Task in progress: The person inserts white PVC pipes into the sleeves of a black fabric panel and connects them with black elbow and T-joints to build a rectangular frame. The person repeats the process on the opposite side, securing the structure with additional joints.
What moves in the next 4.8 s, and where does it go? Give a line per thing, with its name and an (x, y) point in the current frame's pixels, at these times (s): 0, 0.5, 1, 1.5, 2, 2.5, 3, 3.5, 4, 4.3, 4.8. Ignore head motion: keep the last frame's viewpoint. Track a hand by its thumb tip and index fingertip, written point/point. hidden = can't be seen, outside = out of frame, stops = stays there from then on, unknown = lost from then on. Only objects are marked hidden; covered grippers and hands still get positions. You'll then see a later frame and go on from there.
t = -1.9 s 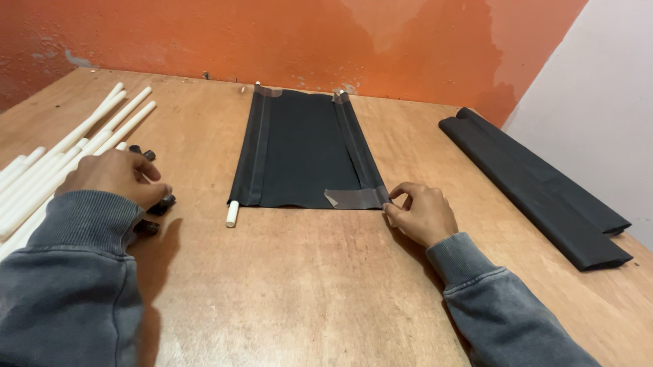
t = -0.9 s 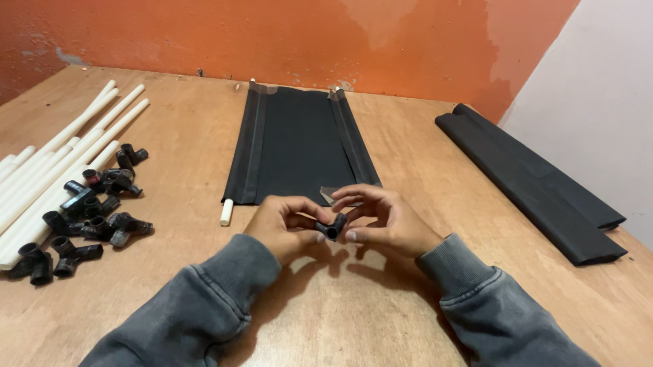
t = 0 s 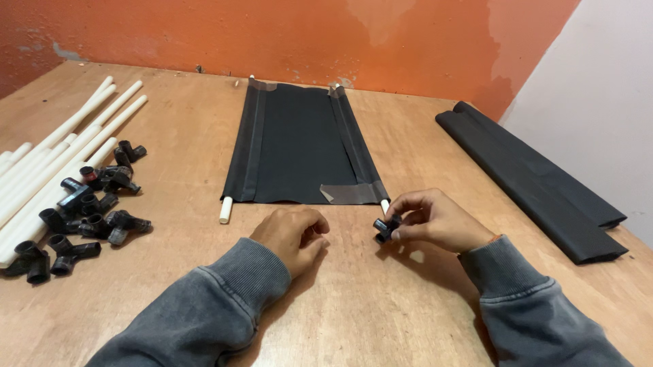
black three-way pipe connector: (386, 228) (398, 228) (385, 221) (392, 220) (388, 220) (389, 216) (394, 214) (401, 205) (397, 203) stops
right hand: (397, 236)/(389, 224) (405, 233)/(400, 226) (391, 234)/(384, 207) (403, 232)/(387, 212) (399, 233)/(387, 211) (388, 229)/(383, 207) (394, 222)/(388, 209) (384, 209)/(383, 209) (379, 216)/(382, 199) (374, 219)/(389, 205) (377, 190)/(380, 201)

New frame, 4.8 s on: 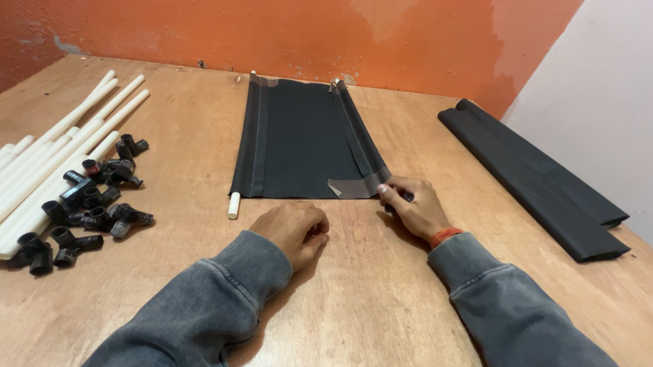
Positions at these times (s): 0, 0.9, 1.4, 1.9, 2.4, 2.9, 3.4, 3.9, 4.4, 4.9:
black three-way pipe connector: (400, 198) (401, 205) (392, 214) (400, 216) stops
black three-way pipe connector: (129, 218) (129, 218) (129, 218) (129, 218) (141, 215) (272, 214) (318, 224) (321, 226) (317, 221) (288, 223)
left hand: (324, 235)/(321, 234) (287, 195)/(289, 184) (147, 131)/(142, 125) (117, 201)/(113, 187) (146, 225)/(150, 205) (268, 202)/(280, 187) (308, 213)/(313, 211) (311, 219)/(314, 218) (246, 205)/(227, 188) (268, 189)/(270, 201)
right hand: (381, 187)/(384, 198) (383, 197)/(387, 202) (389, 190)/(387, 188) (397, 183)/(397, 188) (397, 183)/(397, 189) (348, 220)/(342, 193) (325, 234)/(320, 218) (326, 240)/(321, 203) (325, 233)/(316, 217) (294, 235)/(288, 217)

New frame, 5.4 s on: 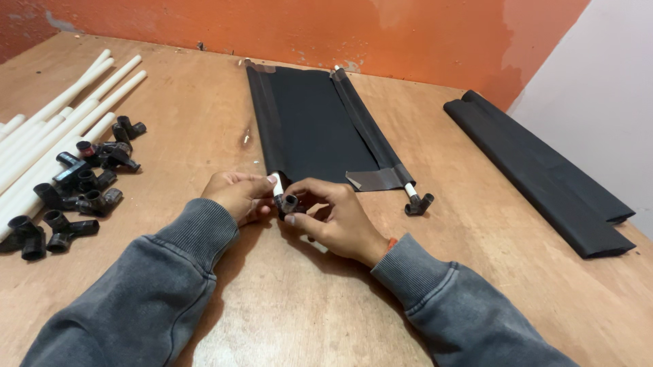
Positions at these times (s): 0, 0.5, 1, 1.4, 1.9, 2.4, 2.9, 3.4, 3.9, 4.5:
black three-way pipe connector: (418, 205) (418, 205) (418, 205) (418, 205) (414, 202) (413, 200) (410, 196) (410, 194) (412, 190) (416, 186)
black three-way pipe connector: (287, 204) (281, 200) (282, 200) (273, 198) (265, 187) (258, 183) (255, 173) (255, 172) (241, 167) (237, 167)
left hand: (272, 177)/(278, 187) (268, 195)/(271, 168) (287, 214)/(284, 188) (281, 209)/(285, 192) (279, 189)/(277, 181) (273, 172)/(269, 179) (284, 160)/(275, 173) (287, 166)/(266, 189) (272, 151)/(247, 188) (270, 150)/(260, 163)
right hand: (289, 217)/(284, 199) (283, 214)/(280, 192) (303, 204)/(299, 183) (416, 180)/(424, 168) (405, 201)/(407, 190) (396, 193)/(404, 190) (385, 198)/(393, 199) (392, 189)/(391, 187) (381, 194)/(393, 190) (384, 186)/(397, 189)

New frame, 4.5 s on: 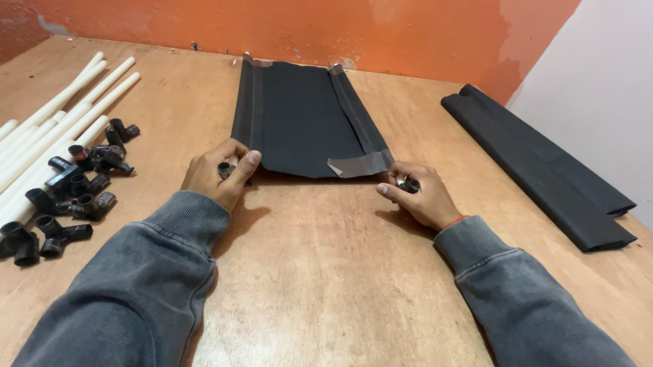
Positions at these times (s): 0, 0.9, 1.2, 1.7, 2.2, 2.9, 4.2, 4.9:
black three-way pipe connector: (407, 187) (414, 186) (408, 190) (407, 196) (403, 205) (402, 207) (406, 206) (409, 206)
black three-way pipe connector: (227, 170) (221, 168) (222, 174) (239, 204) stops
short white PVC pipe: hidden hidden hidden hidden hidden hidden (314, 147) (336, 215)
left hand: (260, 152)/(251, 165) (239, 149)/(237, 164) (253, 161)/(244, 172) (260, 193)/(241, 192) (195, 147)/(178, 149) (39, 175)/(23, 161) (260, 192)/(279, 177) (282, 228)/(294, 217)
right hand: (379, 186)/(393, 188) (408, 182)/(399, 184) (388, 180)/(390, 186) (379, 201)/(390, 189) (392, 201)/(397, 193) (395, 185)/(399, 185) (406, 218)/(396, 203) (409, 217)/(398, 203)

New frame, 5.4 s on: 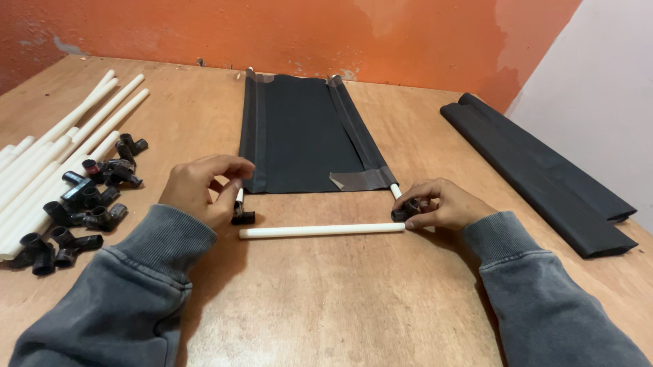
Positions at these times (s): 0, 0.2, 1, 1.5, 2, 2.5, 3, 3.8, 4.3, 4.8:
short white PVC pipe: (322, 230) (322, 230) (324, 224) (325, 226) (323, 220) (317, 219) (315, 219) (317, 219) stops
left hand: (237, 181)/(250, 166) (264, 208)/(266, 190) (296, 231)/(293, 229) (298, 234)/(296, 229) (300, 219)/(294, 222) (285, 221)/(290, 199) (243, 227)/(266, 201) (254, 232)/(257, 211) (249, 227)/(251, 214) (250, 227)/(250, 212)
right hand: (407, 227)/(395, 210) (405, 230)/(392, 211) (404, 226)/(394, 213) (404, 225)/(395, 214) (401, 221)/(395, 212) (399, 224)/(394, 207) (375, 226)/(370, 210) (382, 219)/(378, 211) stops

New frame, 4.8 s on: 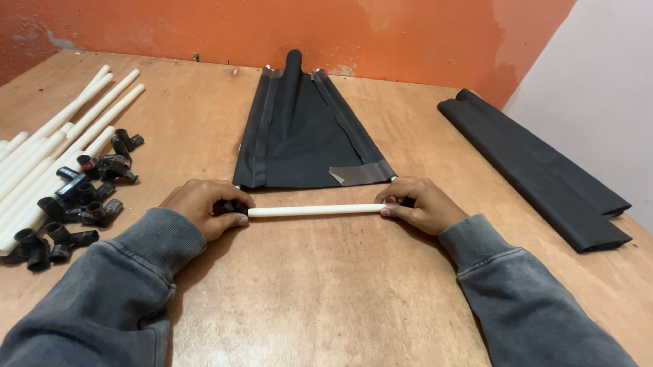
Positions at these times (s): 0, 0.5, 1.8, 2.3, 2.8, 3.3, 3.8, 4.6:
black three-way pipe connector: (404, 203) (404, 203) (412, 198) (413, 199) (413, 199) (413, 199) (413, 199) (418, 187)
black three-way pipe connector: (231, 208) (236, 207) (240, 207) (239, 206) (240, 206) (241, 206) (242, 207) (236, 195)
short white PVC pipe: (318, 210) (322, 210) (326, 209) (328, 209) (328, 210) (328, 209) (328, 210) (330, 197)
left hand: (249, 222)/(249, 207) (252, 218)/(254, 207) (256, 219)/(246, 170) (257, 220)/(241, 182) (255, 222)/(240, 184) (255, 221)/(240, 184) (256, 223)/(239, 189) (245, 209)/(241, 181)
right hand: (382, 212)/(378, 203) (382, 212)/(378, 204) (394, 204)/(394, 178) (395, 215)/(397, 182) (397, 216)/(399, 181) (395, 215)/(394, 178) (394, 216)/(399, 185) (402, 199)/(399, 180)

